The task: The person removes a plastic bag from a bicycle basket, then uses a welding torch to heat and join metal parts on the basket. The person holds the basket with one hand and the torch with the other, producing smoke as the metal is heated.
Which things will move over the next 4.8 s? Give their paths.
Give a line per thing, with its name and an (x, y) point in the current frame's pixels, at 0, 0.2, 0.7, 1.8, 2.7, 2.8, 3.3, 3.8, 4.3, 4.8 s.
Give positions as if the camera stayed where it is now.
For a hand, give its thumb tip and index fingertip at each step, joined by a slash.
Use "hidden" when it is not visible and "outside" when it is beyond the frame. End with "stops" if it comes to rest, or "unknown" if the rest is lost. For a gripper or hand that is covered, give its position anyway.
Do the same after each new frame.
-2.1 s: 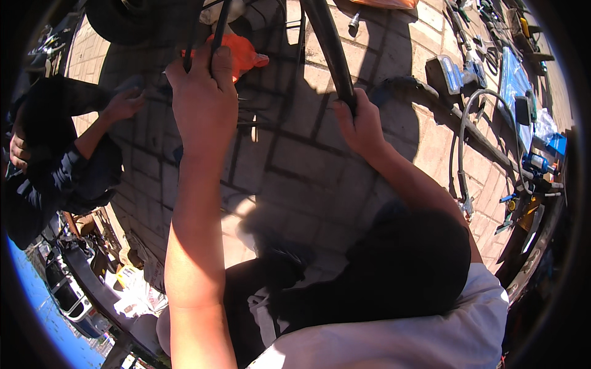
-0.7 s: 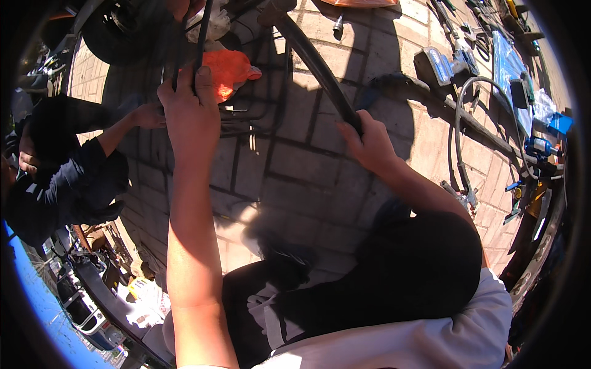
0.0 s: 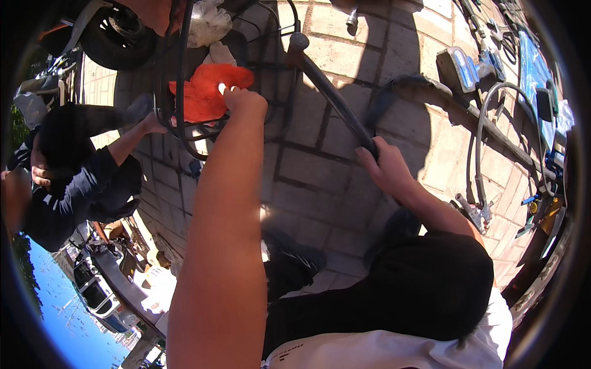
long-handled metal hammer: (332, 94) (291, 85) (323, 75) (447, 177) (445, 174) (445, 175) (443, 174) (444, 173) (444, 175) (508, 162)
black wire bicycle basket: (226, 74) (226, 74) (226, 74) (226, 74) (226, 74) (226, 74) (226, 74) (226, 74) (226, 74) (230, 47)
crumpled orange and white plastic bags: (211, 92) (215, 95) (217, 92) (241, 90) stops
left hand: (250, 105)/(248, 101) (258, 93)/(248, 95) (273, 108)/(257, 104) (283, 331)/(289, 288) (265, 295)/(264, 254) (264, 294)/(264, 253) (260, 290)/(257, 246) (259, 282)/(262, 245) (266, 269)/(264, 228) (271, 44)/(251, 34)
right hand: (359, 150)/(372, 154) (332, 131)/(348, 132) (328, 129)/(340, 124) (431, 216)/(434, 219) (424, 214)/(430, 217) (424, 214)/(430, 217) (424, 213)/(428, 214) (424, 212)/(429, 212) (421, 214)/(426, 214) (476, 173)/(472, 180)

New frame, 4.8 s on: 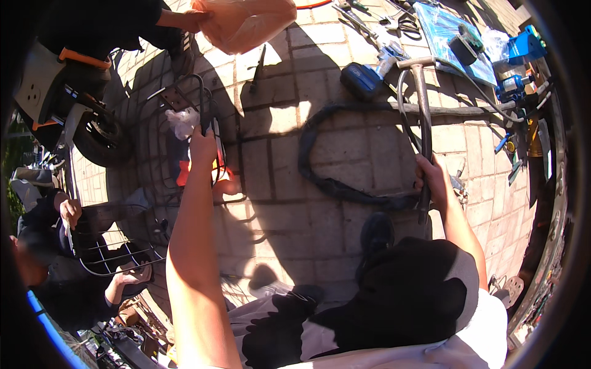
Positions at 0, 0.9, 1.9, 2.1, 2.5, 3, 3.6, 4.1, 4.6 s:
long-handled metal hammer: (425, 125) (380, 50) stops
black wire bicycle basket: (187, 138) (216, 170) (216, 170) (216, 170) (216, 170) (208, 172) stops
crumpled orange and white plastic bags: (199, 171) (188, 175) (214, 154) (220, 150) (200, 179) (171, 281) (182, 277) stops
silver welding ground clamp with cable: (458, 188) (458, 188) (458, 188) (458, 188) (458, 188) (458, 188) (449, 188) (441, 188) (387, 201)
left hand: (213, 129)/(199, 124) (225, 204)/(210, 187) (250, 167)/(228, 156) (247, 170)/(233, 153) (205, 205)/(198, 186) (201, 305)/(186, 289) (297, 273)/(290, 270) (383, 234)/(379, 224) (434, 254)/(435, 239)
right hand: (416, 155)/(418, 163) (304, 194)/(302, 177) (305, 214)/(309, 202) (302, 218)/(308, 205) (285, 185)/(295, 172) (249, 134)/(254, 134) (378, 185)/(381, 184) (448, 189)/(459, 183) (389, 177)/(396, 171)

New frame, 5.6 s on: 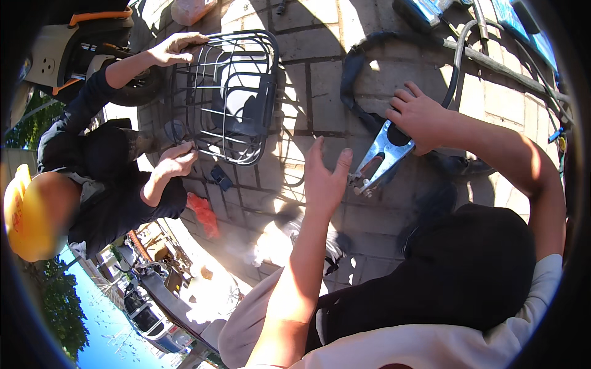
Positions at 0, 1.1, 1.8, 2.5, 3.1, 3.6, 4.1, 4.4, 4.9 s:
silver welding ground clamp with cable: (385, 152) (336, 118) (321, 112) (316, 108) (325, 106) stops
left hand: (349, 151)/(320, 140) (302, 113)/(309, 105) (305, 103)/(316, 96) (309, 106)/(317, 101) (270, 112)/(244, 101) (264, 107)/(247, 100) (256, 108)/(246, 104) stops
right hand: (418, 147)/(395, 116) (367, 150)/(376, 112) (354, 139)/(362, 108) (348, 134)/(356, 94) (376, 132)/(372, 101) (376, 139)/(372, 110) (399, 155)/(400, 132) unknown

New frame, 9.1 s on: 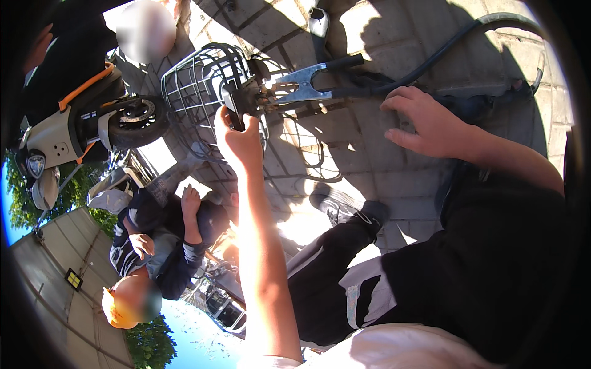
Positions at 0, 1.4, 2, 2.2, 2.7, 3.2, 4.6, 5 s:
black wire bicycle basket: (214, 100) (212, 111) (211, 112) (210, 109) (212, 106) (212, 106) (212, 111) (212, 112)
left hand: (245, 114)/(231, 112) (240, 119)/(242, 113) (244, 118)/(242, 111) (243, 119)/(242, 114) (241, 120)/(240, 113) (241, 120)/(239, 114) (246, 120)/(246, 115) (246, 121)/(246, 115)

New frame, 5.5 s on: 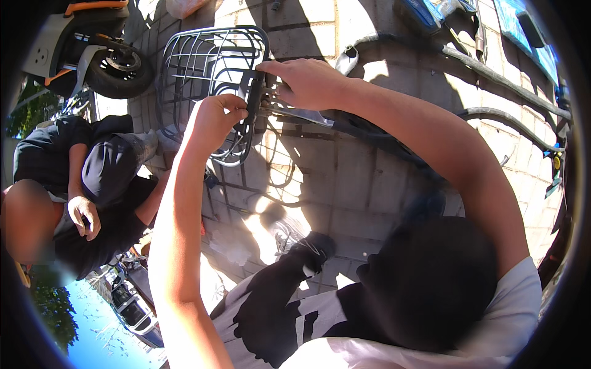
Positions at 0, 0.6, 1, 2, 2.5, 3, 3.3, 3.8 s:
black wire bicycle basket: (214, 90) (215, 84) (225, 84) (222, 83) (214, 85) (210, 90) stops
black welding torch with wrapped hose: (475, 172) (475, 172) (475, 172) (498, 208) (472, 217) (471, 184) (484, 168) (485, 204)
left hand: (244, 114)/(243, 109) (235, 113)/(235, 109) (229, 110)/(229, 106) (240, 109)/(240, 105) (244, 108)/(244, 102) stops
right hand: (280, 91)/(263, 68) (416, 193)/(412, 171) (480, 202)/(483, 203) (499, 200)/(491, 195) (475, 209)/(468, 205) (468, 172)/(463, 172) (480, 142)/(485, 145) (321, 132)/(321, 100)

